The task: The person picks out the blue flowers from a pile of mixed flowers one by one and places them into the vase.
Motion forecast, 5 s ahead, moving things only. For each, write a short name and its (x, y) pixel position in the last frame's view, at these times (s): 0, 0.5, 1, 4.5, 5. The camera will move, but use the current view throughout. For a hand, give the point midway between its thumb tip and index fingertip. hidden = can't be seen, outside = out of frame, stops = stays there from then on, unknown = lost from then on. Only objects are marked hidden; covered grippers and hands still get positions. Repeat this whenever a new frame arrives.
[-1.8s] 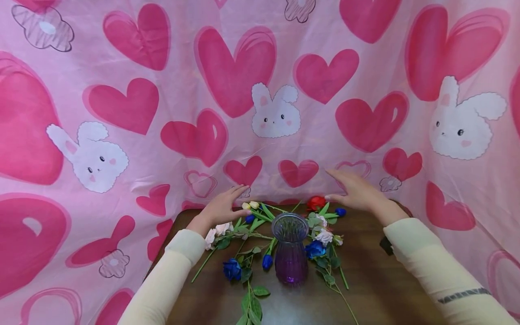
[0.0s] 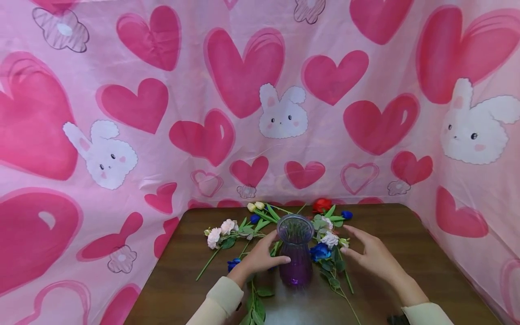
right hand: (344, 240) (345, 256) (345, 277) unknown

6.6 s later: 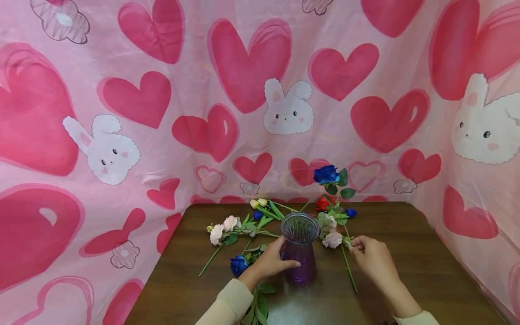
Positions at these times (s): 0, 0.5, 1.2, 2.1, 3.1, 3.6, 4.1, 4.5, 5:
blue rose: (334, 193) (331, 173) (316, 156) (293, 155) (287, 161) (283, 160) (285, 162) (299, 169) (318, 184)
left hand: (298, 247) (298, 247) (283, 226) (294, 195) (297, 194) (294, 192) (295, 193) (301, 202) (308, 212)
right hand: (353, 250) (345, 231) (332, 215) (307, 214) (301, 219) (308, 218) (324, 222) (323, 234) (314, 243)

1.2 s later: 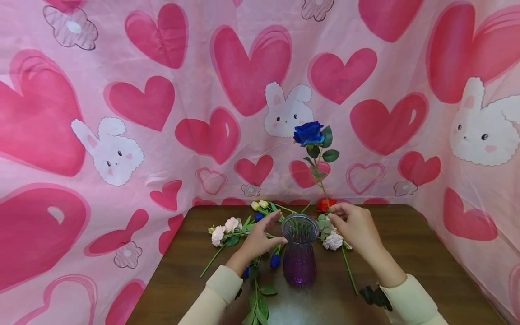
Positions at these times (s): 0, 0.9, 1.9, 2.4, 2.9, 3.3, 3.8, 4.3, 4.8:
blue rose: (315, 158) (293, 157) (287, 162) (283, 161) (285, 163) (299, 170) (317, 185) (331, 198) (335, 207)
left hand: (283, 227) (293, 196) (296, 195) (294, 193) (295, 193) (300, 203) (307, 213) (312, 222) (313, 230)
right hand: (331, 216) (306, 214) (301, 219) (308, 218) (323, 223) (323, 234) (314, 244) (308, 243) (306, 241)

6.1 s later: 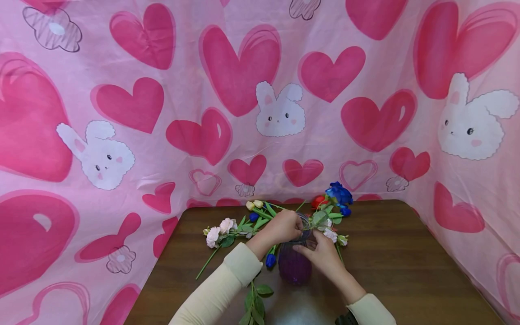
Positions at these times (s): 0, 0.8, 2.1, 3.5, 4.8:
blue rose: (324, 211) (322, 212) (314, 212) stops
left hand: (302, 238) (298, 237) (299, 235) (265, 221) (280, 228)

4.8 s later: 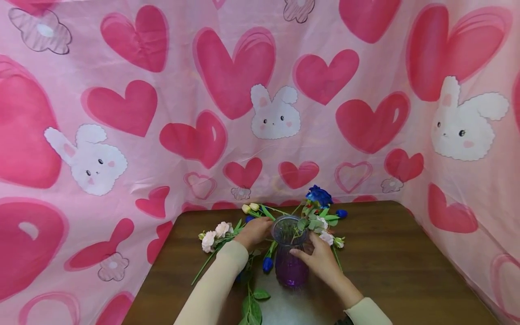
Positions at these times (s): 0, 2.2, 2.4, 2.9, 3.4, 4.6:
blue tulip: (271, 252) (273, 253) (272, 251) (272, 249) (271, 252) (265, 240)
left hand: (276, 231) (283, 234) (280, 237) (281, 240) (281, 240) (255, 222)

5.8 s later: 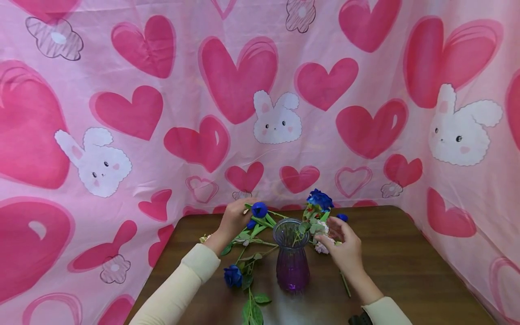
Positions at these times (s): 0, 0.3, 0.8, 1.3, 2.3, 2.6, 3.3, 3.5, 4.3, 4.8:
blue tulip: (259, 219) (254, 201) (261, 189) (262, 182) (271, 166) (272, 167) (270, 174) (270, 176) (262, 189) (259, 198)
left hand: (258, 207) (263, 206) (275, 200) (279, 198) (275, 210) (274, 224) (287, 244) (291, 248) stops
right hand: (324, 230) (332, 216) (288, 207) (278, 202) (281, 200) (280, 200) (278, 207) (279, 210) (276, 221) (277, 229)

